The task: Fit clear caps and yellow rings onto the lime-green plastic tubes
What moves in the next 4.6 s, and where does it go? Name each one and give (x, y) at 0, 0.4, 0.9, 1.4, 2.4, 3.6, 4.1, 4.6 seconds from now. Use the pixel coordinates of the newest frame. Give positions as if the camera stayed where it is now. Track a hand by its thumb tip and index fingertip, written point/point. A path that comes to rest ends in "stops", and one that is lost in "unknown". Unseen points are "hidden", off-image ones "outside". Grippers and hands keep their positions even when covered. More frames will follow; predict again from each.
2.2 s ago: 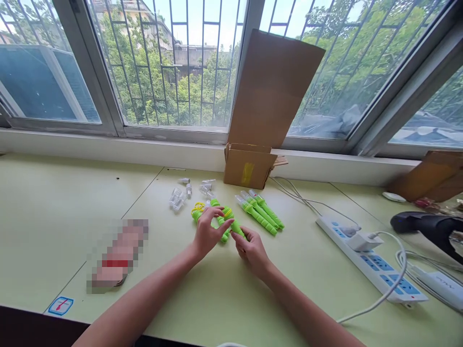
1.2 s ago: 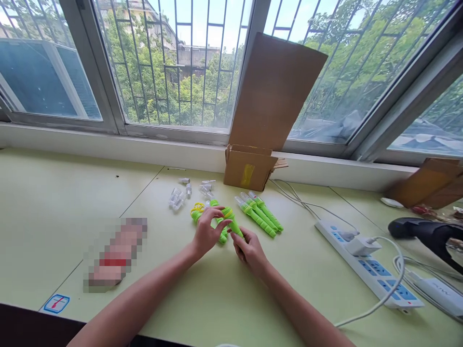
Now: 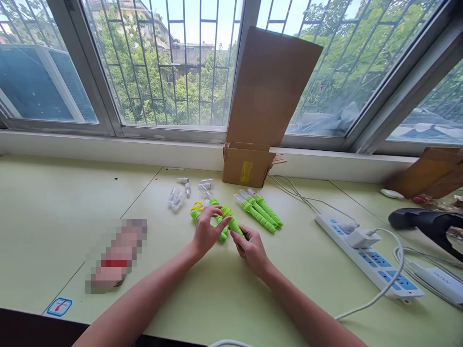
left hand: (229, 218)/(223, 217) (230, 219)/(223, 216) (228, 218)/(223, 217) (227, 219)/(222, 218) (228, 219)/(223, 217) (228, 220)/(225, 218) (230, 221)/(225, 218) (234, 227)/(225, 216)

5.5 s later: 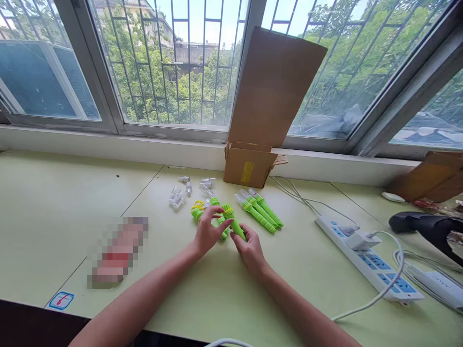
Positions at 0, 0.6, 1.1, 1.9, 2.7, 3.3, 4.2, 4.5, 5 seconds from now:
left hand: (231, 220)/(224, 213) (228, 217)/(223, 213) (229, 219)/(225, 215) (229, 221)/(225, 217) (231, 220)/(226, 218) stops
right hand: (230, 232)/(231, 232) (231, 233)/(230, 233) (229, 232)/(232, 239) (231, 234)/(230, 237) (230, 230)/(237, 239) (233, 233)/(240, 244) (229, 235)/(232, 238) (230, 234)/(235, 240) (231, 233)/(236, 242)

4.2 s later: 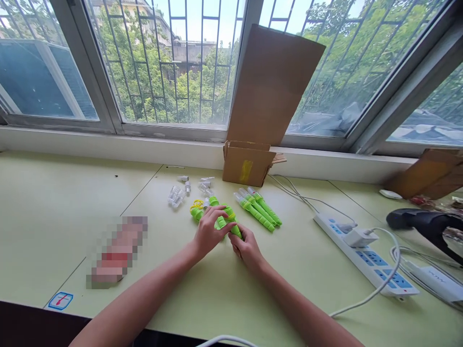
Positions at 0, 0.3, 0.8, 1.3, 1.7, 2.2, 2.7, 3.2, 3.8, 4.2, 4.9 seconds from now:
left hand: (233, 224)/(228, 220) (233, 223)/(228, 219) (234, 223)/(228, 219) (231, 222)/(226, 218) (232, 222)/(227, 218) (233, 223)/(227, 218) (234, 225)/(227, 218) (234, 225)/(227, 217) (231, 222)/(227, 215) (224, 213)/(224, 213) (227, 217)/(225, 216)
right hand: (228, 234)/(231, 237) (229, 232)/(234, 239) (230, 232)/(235, 240) (226, 233)/(231, 234) (229, 232)/(232, 237) (231, 231)/(230, 234) (234, 230)/(236, 236) (237, 229)/(235, 234) stops

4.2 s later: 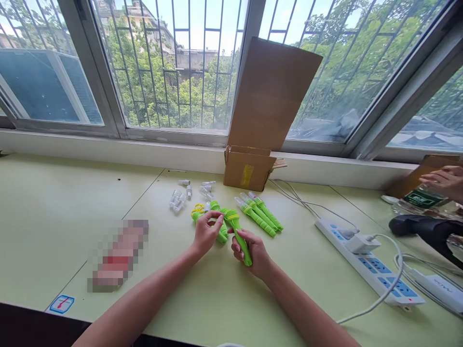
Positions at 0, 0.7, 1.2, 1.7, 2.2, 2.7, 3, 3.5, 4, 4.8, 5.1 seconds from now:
lime-green plastic tube: (241, 239) (241, 238) (241, 239) (241, 239) (241, 239) (241, 239) (239, 239) (234, 236) (228, 230) stops
yellow ring: (233, 218) (233, 217) (233, 217) (233, 218) (234, 217) (233, 217) (232, 218) (229, 219) (221, 220) stops
left hand: (225, 217)/(225, 217) (227, 221)/(226, 221) (227, 219)/(227, 219) (227, 218)/(226, 219) (228, 219)/(227, 219) (229, 220)/(227, 220) (227, 218)/(225, 216) (227, 218)/(225, 211) (219, 213)/(212, 206) (209, 209)/(215, 218) (208, 209)/(215, 213)
right hand: (237, 231)/(231, 233) (237, 231)/(232, 233) (237, 231)/(232, 233) (238, 231)/(233, 234) (238, 231)/(233, 234) (237, 231)/(232, 233) (234, 233)/(230, 235) (226, 236)/(225, 236) (230, 234)/(229, 223) (224, 242)/(222, 229) unknown

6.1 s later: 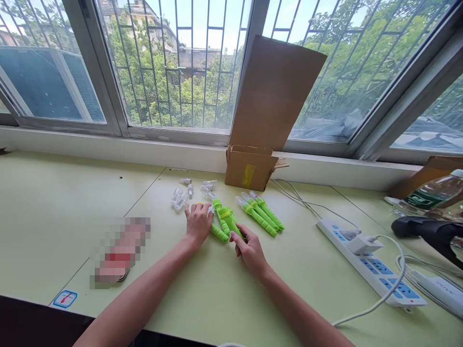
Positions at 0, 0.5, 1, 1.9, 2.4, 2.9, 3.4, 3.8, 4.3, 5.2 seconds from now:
left hand: (211, 213)/(212, 207) (217, 219)/(216, 218) (214, 211)/(215, 204) (223, 218)/(223, 202) (228, 223)/(224, 202) (233, 228)/(225, 202) (231, 226)/(224, 202) (230, 223)/(225, 205) (228, 222)/(225, 206) (232, 227)/(231, 212)
right hand: (232, 232)/(230, 226) (231, 232)/(229, 227) (231, 233)/(230, 226) (231, 232)/(230, 226) (232, 231)/(230, 226) (233, 230)/(232, 224) (233, 231)/(232, 225) (233, 231)/(232, 225) (236, 230)/(231, 238) (234, 230)/(235, 239)

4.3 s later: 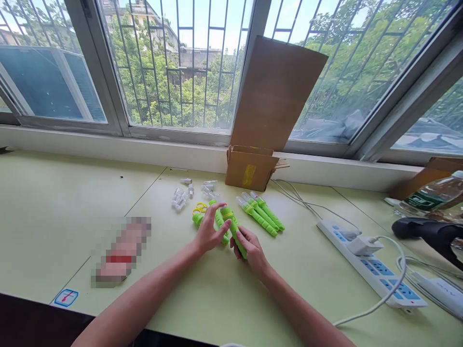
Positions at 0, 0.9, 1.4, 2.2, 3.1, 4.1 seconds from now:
clear plastic cap: (221, 202) (224, 203) (231, 202) (230, 202) (230, 203) (220, 210)
clear cap with whitish core: (182, 204) (182, 204) (182, 204) (182, 204) (183, 200) (195, 203)
left hand: (228, 222)/(226, 206) (232, 227)/(232, 212) (220, 216)/(218, 201) (207, 207)/(200, 204) (203, 204)/(197, 199) (190, 196)/(196, 200)
right hand: (236, 230)/(232, 238) (235, 230)/(235, 239) (235, 231)/(234, 234) (234, 231)/(235, 235) (234, 232)/(233, 234) (228, 236)/(230, 240)

